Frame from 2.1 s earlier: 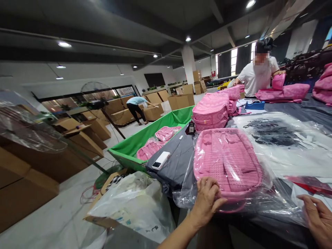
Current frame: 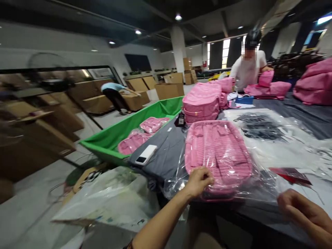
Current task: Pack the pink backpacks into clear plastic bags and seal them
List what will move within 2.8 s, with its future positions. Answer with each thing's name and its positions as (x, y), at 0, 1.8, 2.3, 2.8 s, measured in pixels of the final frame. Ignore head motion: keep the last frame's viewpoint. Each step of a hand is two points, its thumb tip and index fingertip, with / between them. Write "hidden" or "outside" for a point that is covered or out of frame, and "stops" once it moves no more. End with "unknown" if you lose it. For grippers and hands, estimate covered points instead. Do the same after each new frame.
left hand: (213, 179)/(210, 182) (195, 175)/(194, 176) stops

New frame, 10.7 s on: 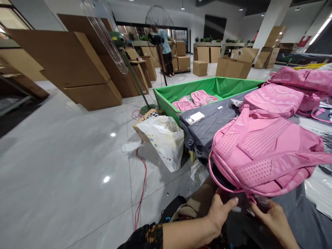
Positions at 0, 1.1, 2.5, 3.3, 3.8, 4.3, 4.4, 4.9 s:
black hang tag: (243, 210) (237, 211) (245, 220) hidden hidden hidden hidden hidden
small clear plastic sleeve: (246, 216) (238, 220) (245, 231) (254, 223) (247, 220) (249, 220) (249, 220) (251, 219)
left hand: (238, 201)/(233, 193) (243, 190)/(242, 193) (255, 207)/(251, 202) (256, 207)/(250, 199) (248, 194)/(240, 195) (270, 202)/(267, 205) (259, 197)/(255, 198) (255, 208)/(251, 192)
right hand: (247, 200)/(252, 209) (247, 206)/(242, 193) (249, 204)/(249, 203) (295, 231)/(293, 237) unknown

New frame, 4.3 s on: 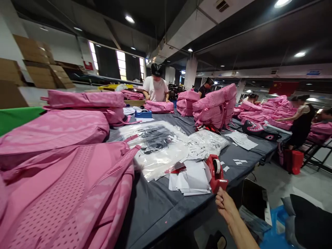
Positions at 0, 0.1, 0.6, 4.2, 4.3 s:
pink backpack with perforated straps: (65, 197) (65, 197) (65, 197) (61, 191) (56, 190)
left hand: (129, 225)/(133, 226) (117, 241)/(120, 243) outside outside outside
right hand: (218, 188)/(220, 195) (200, 194)/(201, 202) outside outside/(3, 241) outside

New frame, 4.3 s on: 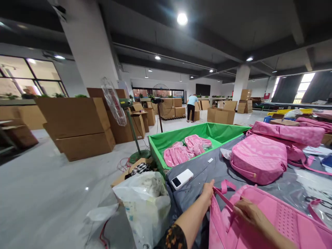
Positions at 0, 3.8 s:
pink backpack with perforated straps: (270, 223) (272, 245)
right hand: (233, 201)/(238, 214) (293, 221)/(297, 210)

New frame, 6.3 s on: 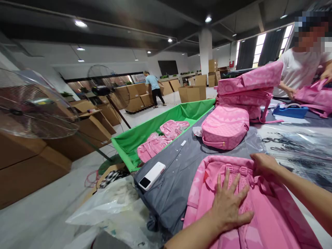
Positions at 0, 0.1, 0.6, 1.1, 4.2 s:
pink backpack with perforated straps: (244, 204) (242, 206) (232, 192) (241, 204) (236, 248)
left hand: (253, 214)/(248, 184) (252, 206)/(246, 180) (253, 205)/(245, 178) unknown
right hand: (256, 174)/(251, 165) (257, 173)/(251, 165) (215, 159)/(216, 157) (223, 182)/(218, 173) (256, 191)/(260, 195)

